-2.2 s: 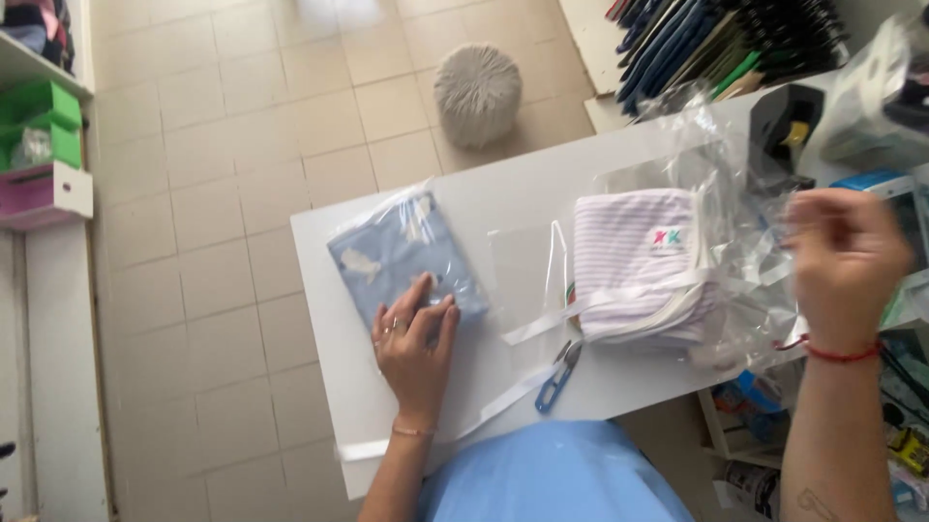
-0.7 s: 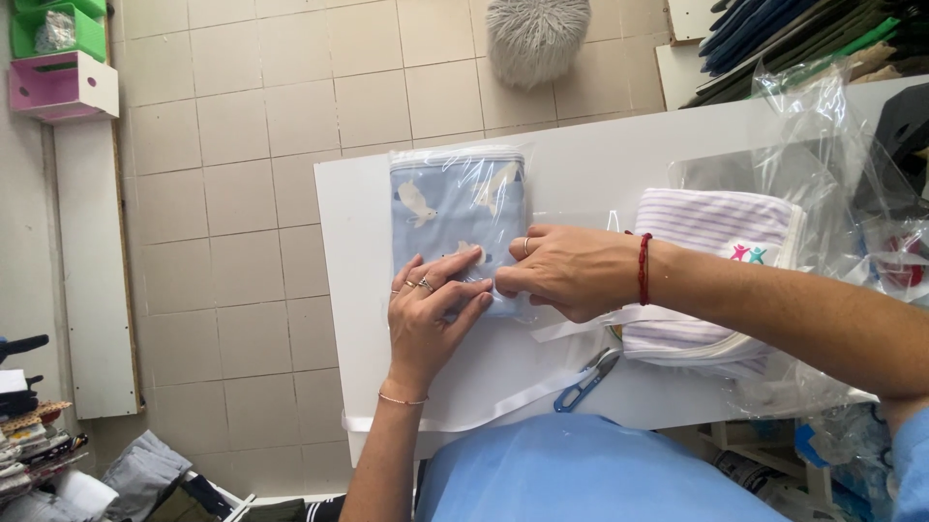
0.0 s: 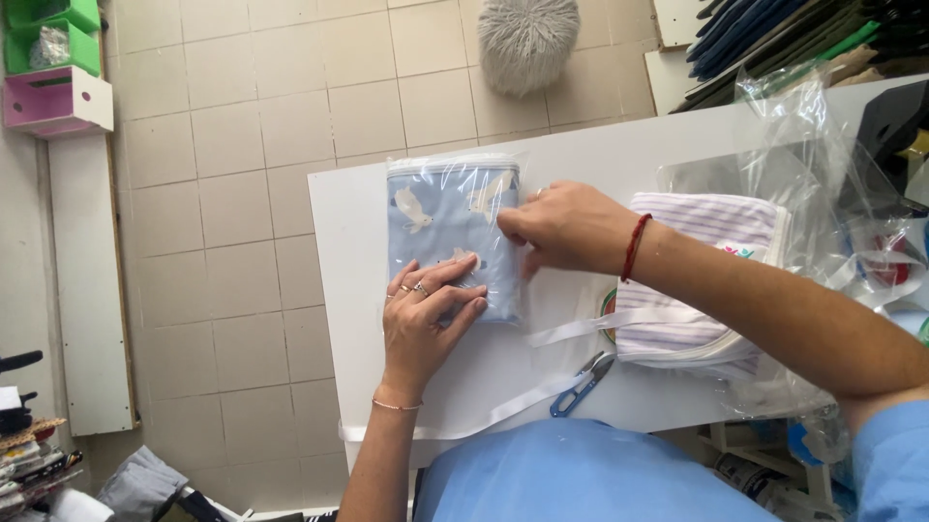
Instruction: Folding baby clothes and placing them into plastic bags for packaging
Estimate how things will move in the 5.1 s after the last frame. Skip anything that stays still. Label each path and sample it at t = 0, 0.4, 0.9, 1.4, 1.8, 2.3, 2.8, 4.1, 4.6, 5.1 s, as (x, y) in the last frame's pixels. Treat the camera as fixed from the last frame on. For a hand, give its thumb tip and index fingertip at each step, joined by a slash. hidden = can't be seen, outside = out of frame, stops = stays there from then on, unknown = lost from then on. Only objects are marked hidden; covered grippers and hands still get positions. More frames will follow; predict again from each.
blue animal-print baby cloth in plastic bag: (456, 238) (456, 237) (469, 245) (469, 245) (469, 245) (469, 245) (450, 240) (433, 234) (439, 247) (460, 222)
left hand: (486, 301)/(484, 293) (484, 297)/(485, 289) (435, 296)/(436, 282) (400, 327)/(406, 310) (408, 318)/(415, 302) (414, 320)/(407, 291) (387, 315)/(382, 313) (363, 287)/(361, 294) (363, 286)/(353, 290) (368, 284)/(357, 288)
right hand: (526, 283)/(518, 238) (594, 256)/(609, 232) outside outside/(925, 184) (879, 227)/(879, 226) (919, 246)/outside (685, 284)/(694, 241) (439, 294)/(426, 243) (339, 302)/(327, 286) (402, 284)/(385, 229)

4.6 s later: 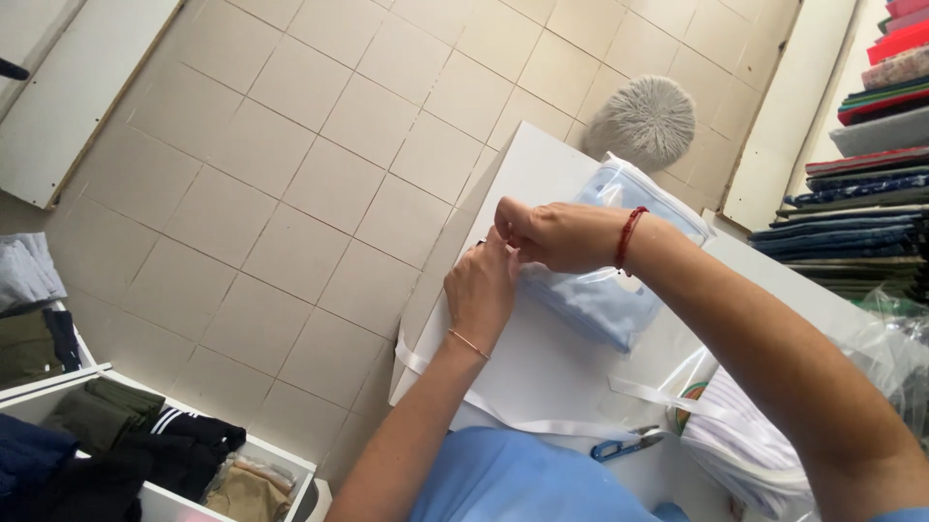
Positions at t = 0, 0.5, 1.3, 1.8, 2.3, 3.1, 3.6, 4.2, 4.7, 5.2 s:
blue animal-print baby cloth in plastic bag: (615, 268) (624, 257) (631, 269) (634, 303) (646, 314) (644, 311) (642, 315) (628, 290) (584, 270) (583, 270)
left hand: (517, 254)/(505, 251) (528, 256)/(515, 252) (548, 278)/(544, 263) (596, 205)/(597, 168) (575, 228)/(549, 227) (522, 312)/(568, 271) (574, 310)/(581, 282) (597, 330)/(562, 252) (574, 280)/(525, 247) (582, 275)/(574, 218)
right hand: (517, 257)/(516, 237) (533, 272)/(545, 218) (633, 291)/(649, 252) (634, 325)/(652, 286) (666, 342)/(681, 307) (675, 369)/(686, 324) (687, 367)/(700, 309) (652, 322)/(691, 270) (614, 287)/(614, 267) (603, 262)/(612, 219)

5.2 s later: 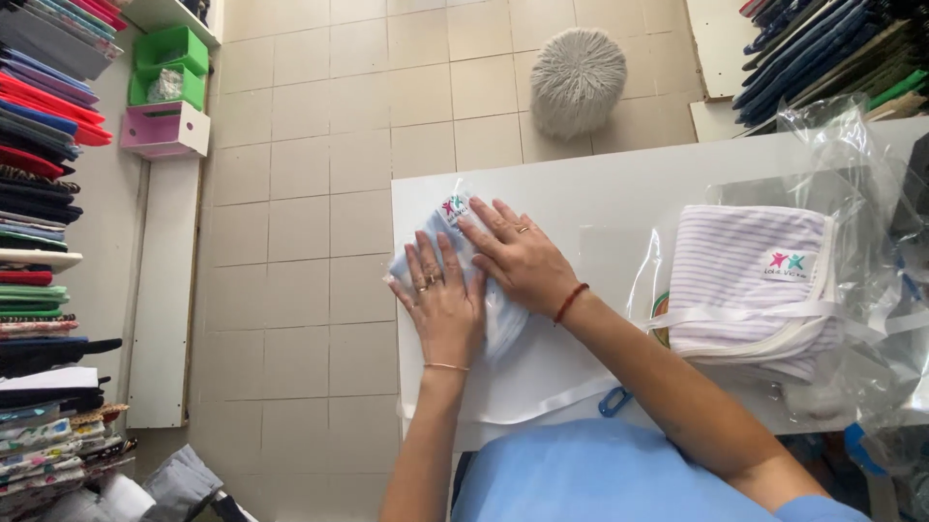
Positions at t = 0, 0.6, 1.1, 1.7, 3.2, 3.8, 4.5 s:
blue animal-print baby cloth in plastic bag: (459, 276) (466, 282) (405, 220) (403, 220) (441, 210) (460, 203) (460, 203)
white ribbon: (758, 310) (758, 310) (758, 310) (758, 310) (758, 310) (790, 315) (828, 410)
left hand: (475, 275)/(438, 239) (460, 291)/(423, 283) (445, 267)/(394, 242) (428, 261)/(398, 254) (488, 204)/(470, 158) (716, 367)/(734, 308) (792, 433)/(815, 343)
right hand: (475, 258)/(460, 224) (480, 264)/(487, 241) (457, 221)/(442, 175) (456, 214)/(439, 168) (502, 260)/(504, 222) (860, 361)/(897, 305) (893, 413)/(880, 397)

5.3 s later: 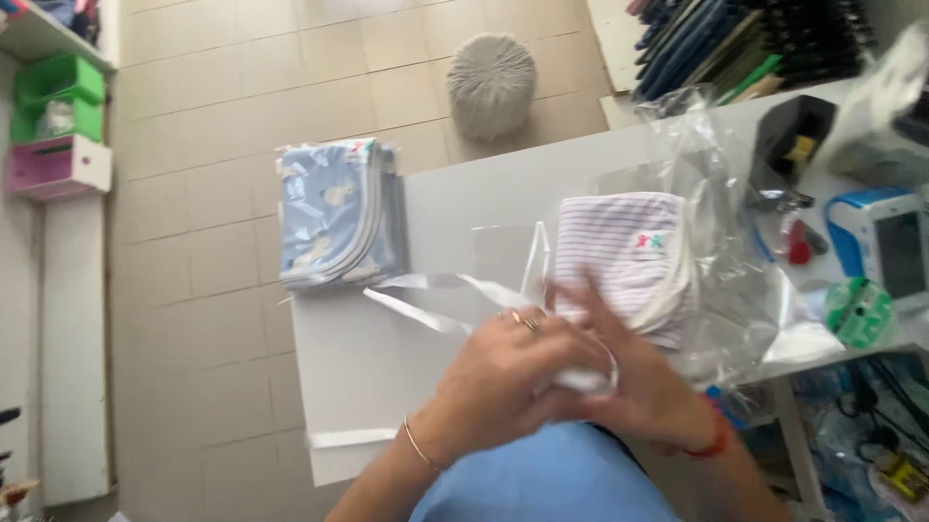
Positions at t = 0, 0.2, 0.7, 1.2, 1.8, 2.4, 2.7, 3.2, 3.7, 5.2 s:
lilac striped baby cloth: (621, 264) (621, 264) (618, 259) (613, 263) (617, 260) (436, 328) (407, 356) (416, 354) (387, 385) (378, 379)
white ribbon: (573, 377) (628, 423) (801, 270) (759, 271) stops
left hand: (577, 367)/(586, 366) (657, 408)/(665, 400) (649, 321)/(638, 295) (623, 302)/(637, 287) (594, 275)/(588, 264) (352, 410)/(331, 387) (314, 456)/(278, 453) (315, 450)/(304, 449) (304, 469)/(288, 474) (273, 389)/(265, 381)
right hand: (573, 390)/(589, 324) (641, 368)/(645, 314) (826, 263)/(830, 237) (677, 300)/(693, 282) (668, 288)/(695, 273) (549, 335)/(557, 268) (488, 348)/(484, 298) (268, 391)/(268, 386) (288, 454)/(290, 414) (251, 381)/(242, 365)

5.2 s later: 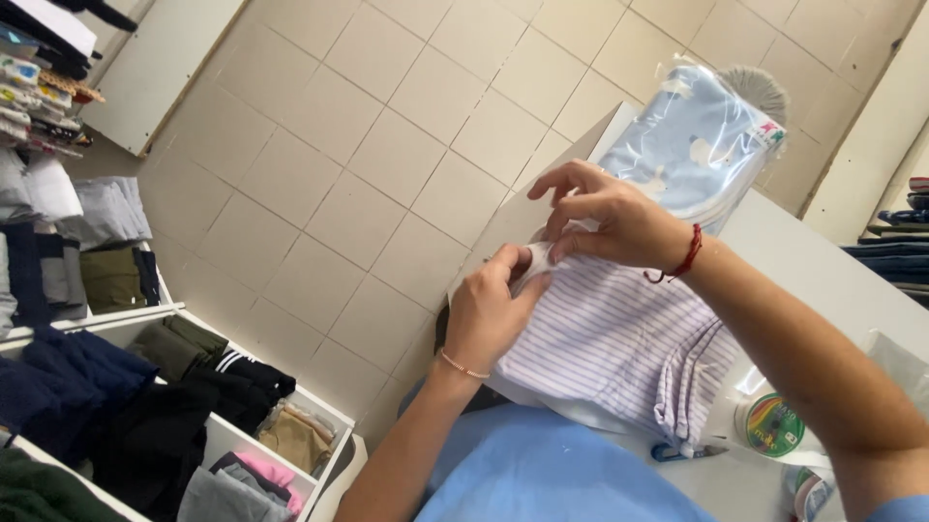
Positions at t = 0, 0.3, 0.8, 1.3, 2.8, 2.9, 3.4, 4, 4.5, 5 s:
lilac striped baby cloth: (610, 341) (609, 331) (603, 334) (603, 318) (679, 352) stops
left hand: (551, 279)/(534, 259) (544, 305)/(542, 228) (539, 300)/(545, 233) (527, 314)/(495, 291) (705, 436)/(712, 442) (701, 437)/(697, 440) (715, 454)/(733, 453) (718, 457)/(735, 463) (703, 330)/(748, 334) (707, 377)/(736, 367)
right hand: (549, 259)/(554, 237) (552, 228)/(536, 194) (542, 255)/(516, 224) (586, 261)/(573, 213) (732, 391)/(739, 358) (729, 389)/(740, 358) (726, 409)/(770, 373) (782, 341)/(780, 329) (705, 392)/(751, 351) (690, 444)/(746, 404)

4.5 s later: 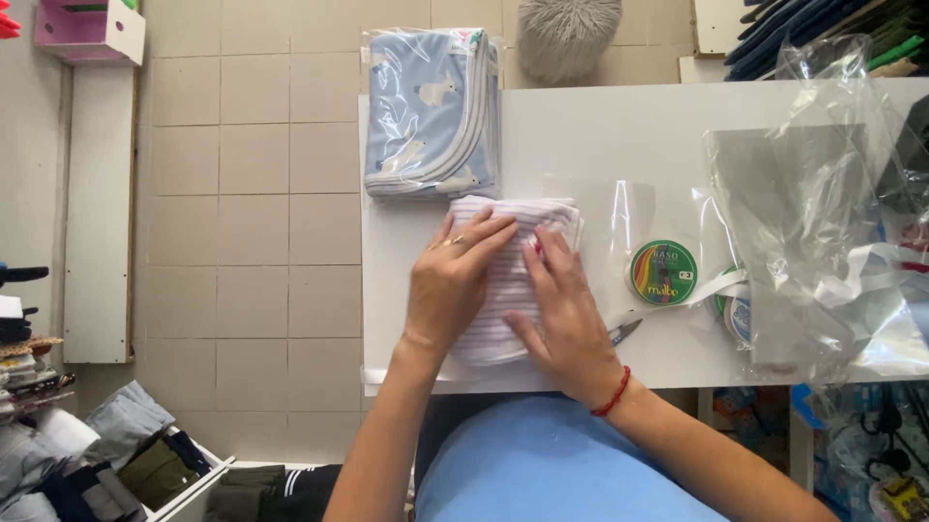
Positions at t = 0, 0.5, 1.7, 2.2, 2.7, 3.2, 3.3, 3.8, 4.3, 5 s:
lilac striped baby cloth: (511, 278) (516, 278) (525, 280) (517, 285) (517, 285) (517, 285) (517, 285) (516, 287) (522, 288) (582, 283)
clear plastic bag: (610, 239) (610, 239) (610, 239) (649, 230) (515, 341) (432, 309) (432, 309) (377, 282) (229, 321) (395, 271)
left hand: (492, 252)/(521, 233) (521, 288)/(533, 266) (590, 272)/(597, 267) (659, 204)/(648, 182) (452, 321)/(464, 281) (318, 286)/(281, 270) (317, 280)/(285, 271) (271, 334)/(237, 341) (261, 356)/(260, 328) (462, 300)/(467, 261)
right hand: (509, 306)/(523, 248) (553, 351)/(568, 290) (749, 293)/(745, 278) (802, 306)/(830, 275) (643, 306)/(589, 293) (546, 287)/(533, 240) (543, 294)/(532, 259) (539, 234)/(542, 196) (523, 251)/(541, 239) (666, 293)/(641, 277)

